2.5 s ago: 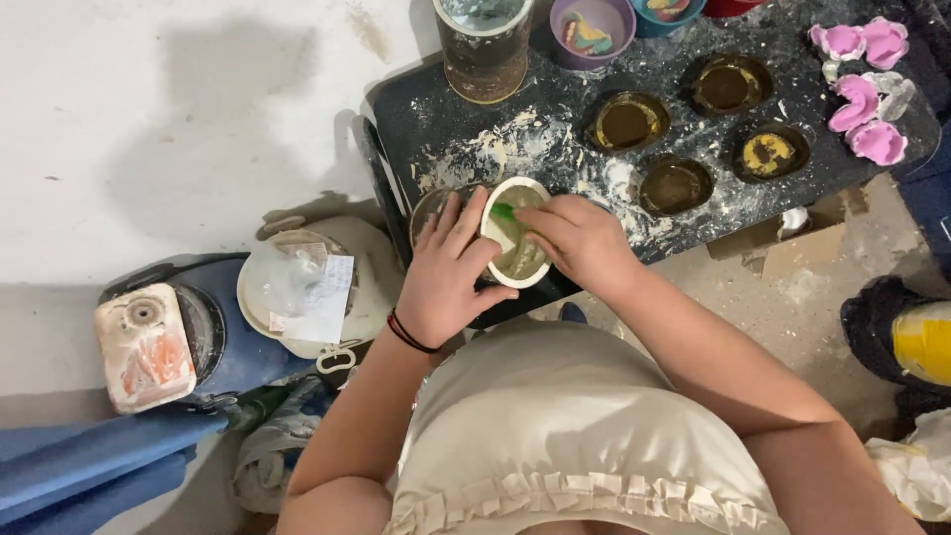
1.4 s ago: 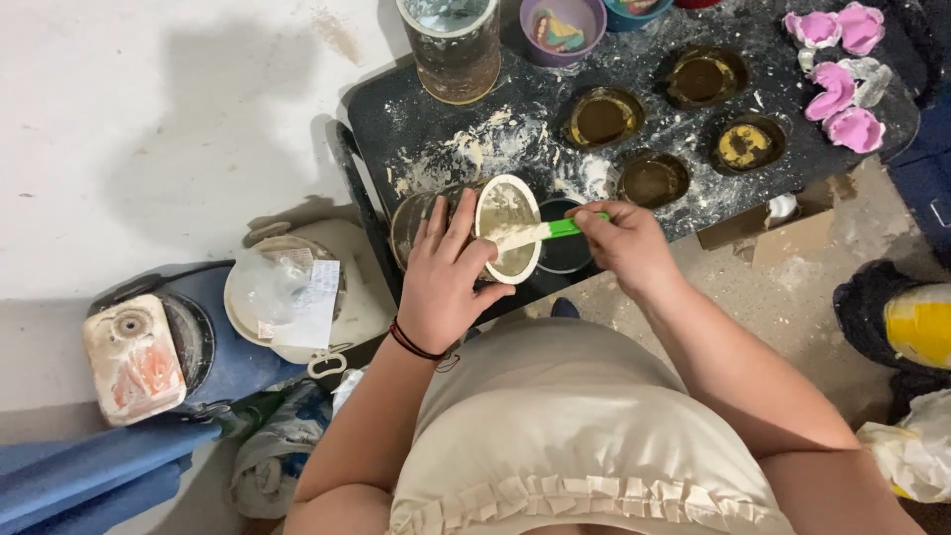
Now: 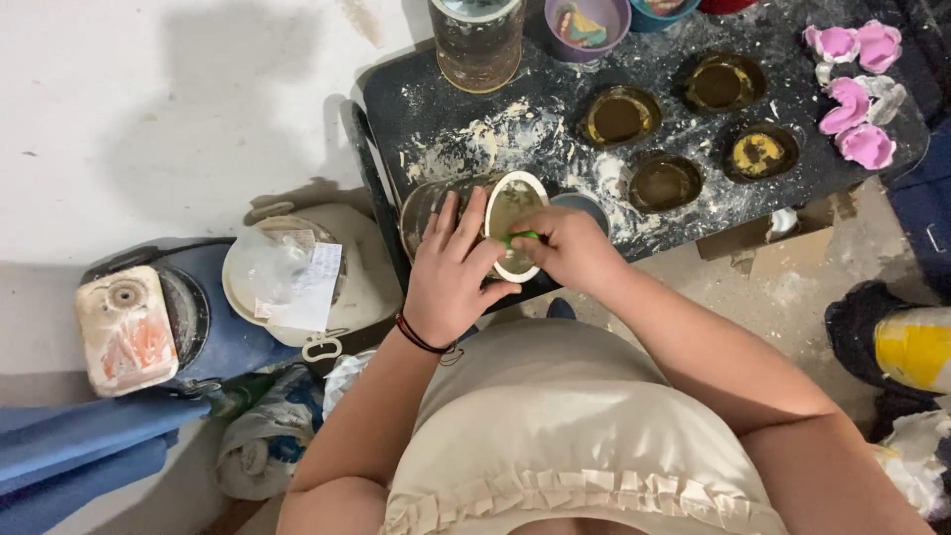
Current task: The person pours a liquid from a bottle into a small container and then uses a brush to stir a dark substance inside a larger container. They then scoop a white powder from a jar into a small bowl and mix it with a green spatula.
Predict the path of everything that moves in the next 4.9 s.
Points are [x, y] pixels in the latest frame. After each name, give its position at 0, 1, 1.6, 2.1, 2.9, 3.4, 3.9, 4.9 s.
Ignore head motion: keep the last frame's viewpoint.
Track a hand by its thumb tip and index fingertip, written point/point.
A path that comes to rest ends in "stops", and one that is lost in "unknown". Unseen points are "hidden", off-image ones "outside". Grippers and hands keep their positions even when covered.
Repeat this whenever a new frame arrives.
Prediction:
green spatula: [517, 236] [626, 214] [603, 242] [518, 219] [528, 241] [605, 213] [616, 224] [522, 249]
left hand: [520, 284]/[495, 252] [510, 271]/[483, 235] [511, 272]/[483, 240] [523, 289]/[499, 255] [531, 289]/[506, 256] [516, 269]/[488, 234] [507, 264]/[476, 230] [532, 300]/[505, 268]
right hand: [514, 239]/[509, 230] [670, 206]/[661, 197] [614, 253]/[610, 239] [524, 230]/[513, 215] [553, 234]/[544, 226] [649, 209]/[640, 197] [636, 237]/[637, 220] [516, 251]/[512, 237]

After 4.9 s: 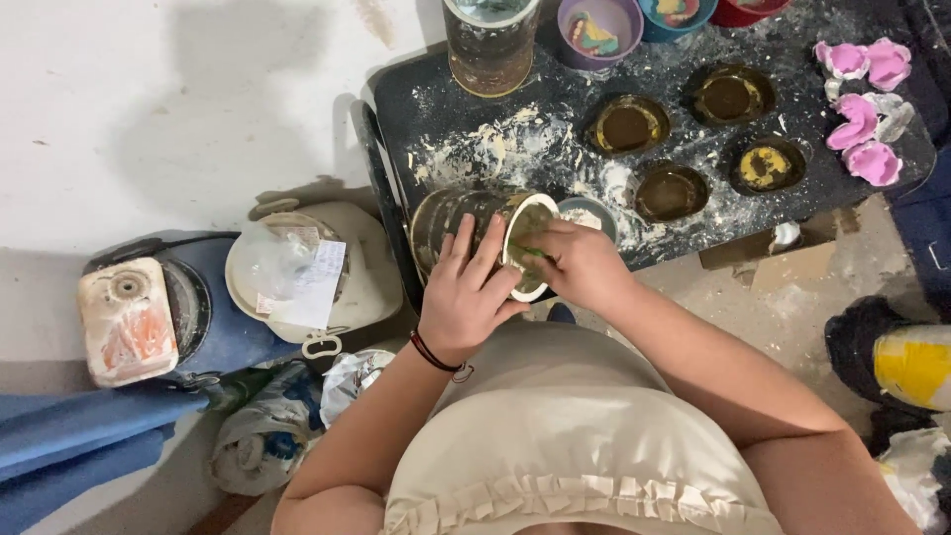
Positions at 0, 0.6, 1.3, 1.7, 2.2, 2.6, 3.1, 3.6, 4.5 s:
white-rimmed jar of cream powder: [484, 241] [483, 233] [477, 217] [478, 221] [479, 227] [481, 231] [480, 233] [483, 229] [448, 205]
green spatula: [529, 256] [538, 251] [629, 231] [630, 240] [624, 229] [565, 222] [540, 234] [585, 221] [614, 244]
left hand: [537, 307]/[512, 275] [531, 293]/[506, 261] [509, 272]/[483, 240] [512, 277]/[484, 245] [516, 285]/[489, 254] [523, 286]/[496, 256] [524, 291]/[498, 260] [529, 285]/[505, 251] [455, 252]/[424, 229]
right hand: [522, 257]/[519, 243] [566, 244]/[557, 236] [653, 242]/[650, 226] [654, 249]/[653, 232] [647, 240]/[646, 225] [592, 229]/[583, 214] [569, 228]/[561, 219] [636, 216]/[627, 208] [636, 247]/[632, 236]

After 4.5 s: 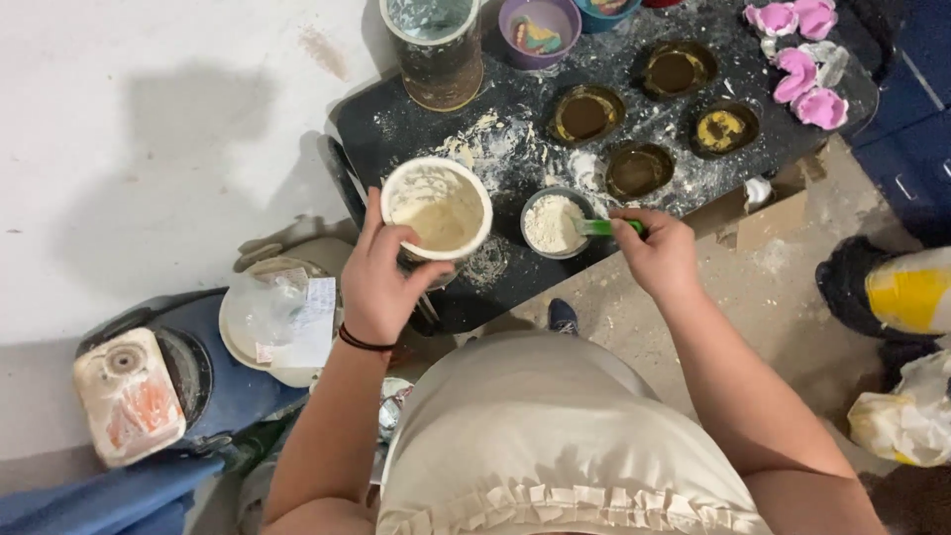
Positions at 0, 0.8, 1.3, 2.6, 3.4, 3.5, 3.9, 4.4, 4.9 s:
white-rimmed jar of cream powder: [431, 218] [351, 96] [355, 104] stops
green spatula: [597, 227] [593, 251] stops
purple bowl with dental model: [538, 30] [538, 30] [546, 24] [632, 181] [633, 173] [632, 172] [630, 167] [558, 44] [543, 28]
left hand: [446, 262]/[412, 245] [399, 137]/[327, 106] [526, 242]/[517, 223] [532, 252]/[515, 216] [535, 262]/[515, 225] [534, 263]/[514, 225] [531, 264]/[510, 226] [510, 267]/[487, 235] [495, 272]/[471, 251]
right hand: [619, 226]/[613, 217] [591, 75]/[593, 46] [561, 68]/[573, 53] [649, 229]/[670, 211] [649, 221]/[672, 204] [651, 220]/[672, 201] [650, 213]/[670, 196] [572, 92]/[594, 81] [562, 76]/[586, 58]

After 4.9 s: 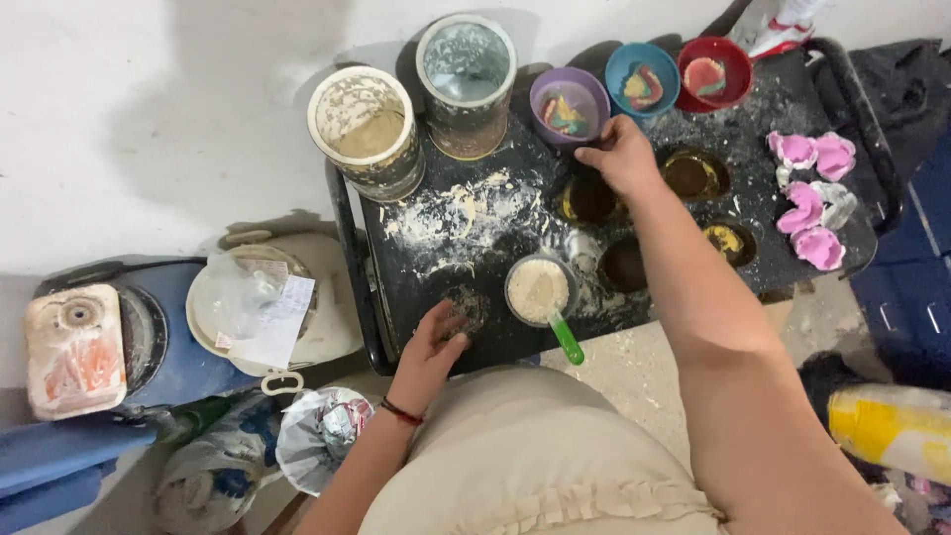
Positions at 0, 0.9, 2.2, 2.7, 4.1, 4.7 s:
green spatula: [563, 333] [580, 300] [572, 303] [571, 297] [591, 290] [576, 303]
left hand: [465, 332]/[448, 301] [545, 339]/[534, 249] [547, 328]/[533, 256] [545, 318]/[534, 264] [546, 334]/[529, 256] [546, 334]/[529, 252]
right hand: [579, 151]/[606, 141] [573, 307]/[562, 288] [549, 316]/[547, 306] [552, 314]/[549, 305] [569, 301]/[565, 290] [554, 315]/[551, 304]

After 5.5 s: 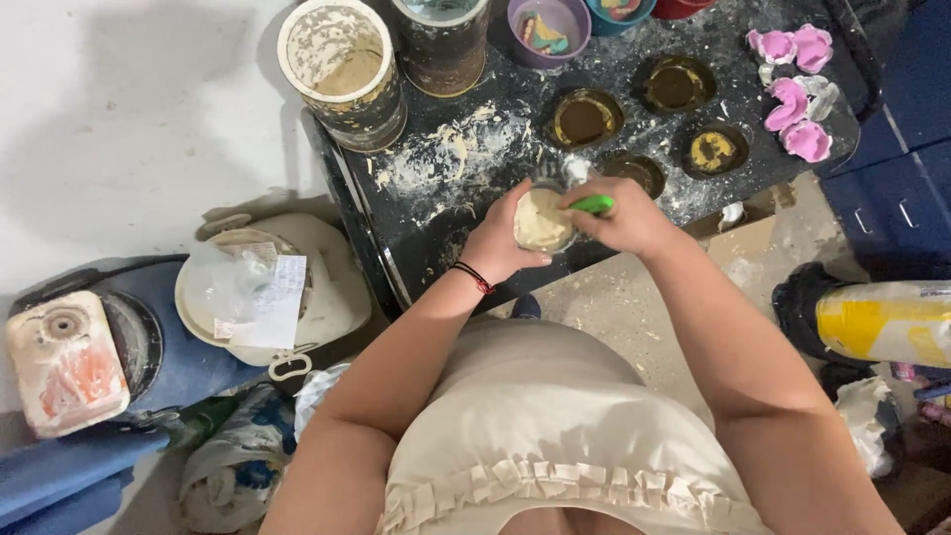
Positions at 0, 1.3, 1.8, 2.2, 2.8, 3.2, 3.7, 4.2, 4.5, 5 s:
green spatula: [582, 205] [559, 219] [556, 218] [572, 234] [598, 246] [582, 266] [625, 228] [598, 227] [634, 228] [628, 208]
left hand: [551, 256]/[526, 180] [554, 254]/[532, 185] [553, 250]/[533, 186] [553, 252]/[532, 183] [550, 268]/[529, 178] [566, 249]/[542, 166] [567, 249]/[540, 170] [574, 238]/[545, 167] [573, 237]/[547, 167] [374, 106]/[308, 62]
right hand: [567, 217]/[562, 209] [538, 235]/[534, 225] [529, 235]/[525, 222] [548, 245]/[549, 234] [581, 246]/[573, 228] [578, 275]/[567, 257] [634, 235]/[624, 219] [621, 224]/[614, 217] [661, 222]/[654, 216] [692, 215]/[656, 206]

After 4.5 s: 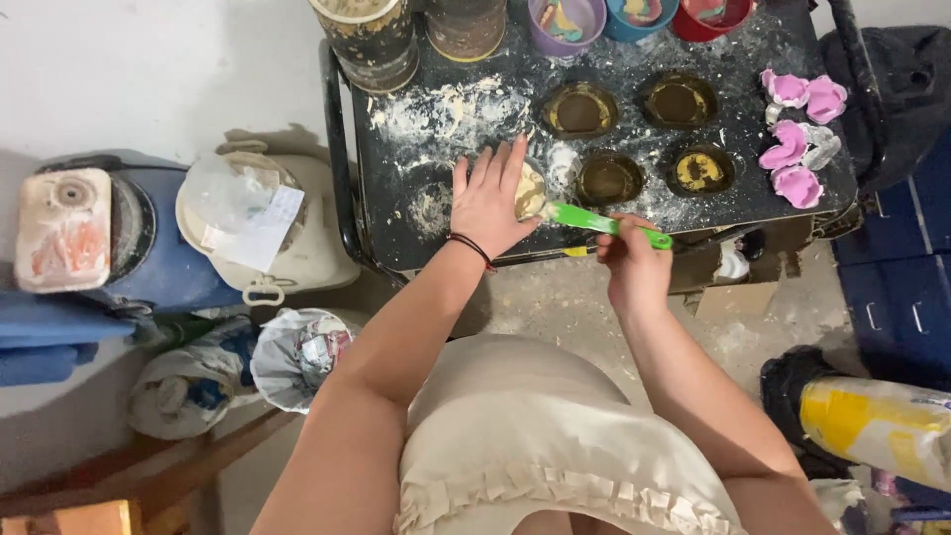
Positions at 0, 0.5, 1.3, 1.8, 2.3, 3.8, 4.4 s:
white-rimmed jar of cream powder: [367, 36] [366, 9] [413, 166] [421, 169] [419, 165] [356, 1] [356, 1]
green spatula: [597, 223] [588, 194] [457, 161] [463, 183] [496, 175] [536, 198] [525, 182]
left hand: [537, 217]/[520, 136] [374, 41]/outside [404, 217]/[380, 174] [432, 225]/[412, 189] [436, 223]/[414, 189] [486, 218]/[472, 131] [509, 221]/[495, 150]
right hand: [623, 222]/[619, 216] [644, 211]/[615, 198] [480, 168]/[482, 150] [484, 180]/[484, 173] [535, 173]/[532, 168] [520, 210]/[519, 195] [504, 196]/[505, 181]

